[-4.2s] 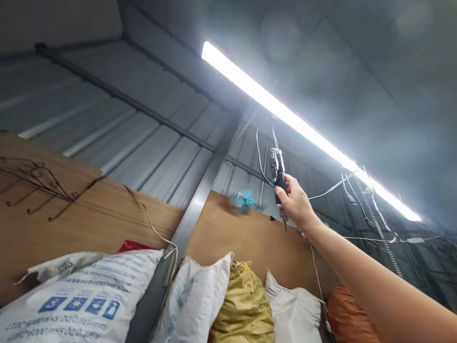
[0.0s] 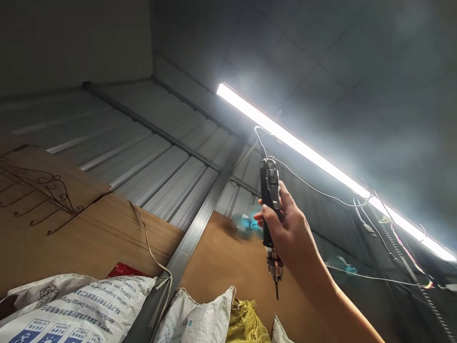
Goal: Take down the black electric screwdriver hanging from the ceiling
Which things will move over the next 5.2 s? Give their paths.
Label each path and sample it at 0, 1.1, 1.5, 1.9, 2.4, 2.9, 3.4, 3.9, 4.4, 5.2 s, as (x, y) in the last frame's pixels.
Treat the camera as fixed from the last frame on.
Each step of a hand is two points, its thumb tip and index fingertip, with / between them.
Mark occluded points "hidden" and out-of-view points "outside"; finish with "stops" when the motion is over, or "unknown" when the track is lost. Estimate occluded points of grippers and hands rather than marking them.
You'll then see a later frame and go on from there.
black electric screwdriver: (271, 212) (248, 184) (245, 250) (252, 305) (311, 293) (313, 278) (307, 221) (294, 196) (283, 187) (281, 199)
black power cable: (307, 184) (307, 184) (307, 184) (307, 184) (307, 184) (307, 188) (327, 198) (274, 189) (271, 193) (318, 219)
right hand: (263, 205)/(275, 182) (243, 182)/(241, 177) (236, 255)/(243, 248) (251, 306)/(244, 294) (324, 275)/(289, 267) (320, 260)/(299, 256) (311, 211)/(310, 205) (292, 187)/(295, 186) (280, 190)/(281, 177) (278, 213)/(288, 196)

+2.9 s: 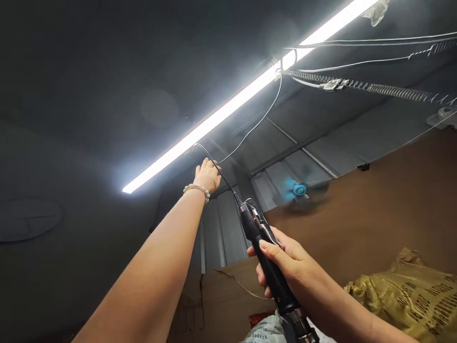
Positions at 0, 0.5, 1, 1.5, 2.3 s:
black electric screwdriver: (271, 267) (233, 200) (213, 186) (198, 193) (203, 207)
black power cable: (239, 145) (236, 147) (189, 210) (185, 220) (228, 194)
left hand: (218, 176)/(220, 172) (223, 194)/(228, 191) (178, 220)/(187, 221) (172, 190)/(177, 183) (185, 208)/(187, 198)
right hand: (258, 238)/(252, 246) (224, 188)/(220, 183) (206, 181)/(203, 181) (195, 202)/(194, 186) (212, 221)/(206, 196)

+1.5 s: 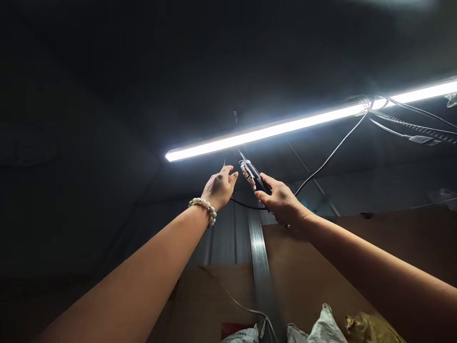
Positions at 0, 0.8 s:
black electric screwdriver: (260, 186) (264, 200)
black power cable: (246, 206) (313, 197)
left hand: (236, 174)/(234, 169) (243, 194)/(244, 186)
right hand: (257, 192)/(254, 178) (271, 215)/(269, 191)

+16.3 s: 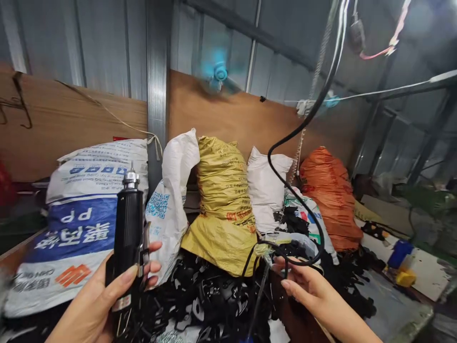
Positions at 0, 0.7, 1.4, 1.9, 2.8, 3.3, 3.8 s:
black electric screwdriver: hidden (198, 253) (254, 243) (201, 227) (254, 174) (274, 188) (159, 193)
black power cable: (303, 262) (303, 195) (296, 194) (297, 205) (318, 181) (338, 203) hidden
right hand: (284, 275)/(278, 263) (303, 191)/(299, 196) (287, 183)/(284, 189) (344, 162)/(347, 165) (323, 165)/(316, 160) (301, 190)/(289, 192) unknown

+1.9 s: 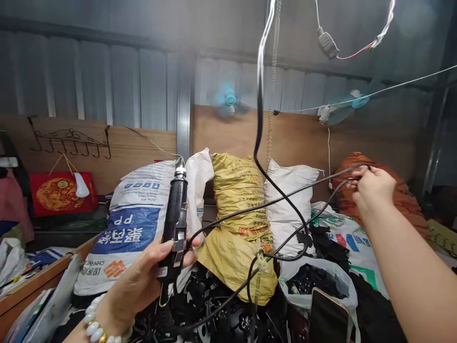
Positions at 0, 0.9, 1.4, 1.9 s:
black electric screwdriver: (174, 227) (217, 181) (237, 194) (145, 197)
black power cable: (303, 219) (311, 189) (321, 212) hidden
left hand: (175, 243)/(192, 236) (228, 188)/(234, 187) (249, 200)/(250, 197) (164, 208)/(167, 203)
right hand: (356, 167)/(360, 170) (309, 172)/(310, 167) (275, 197)/(267, 200) unknown

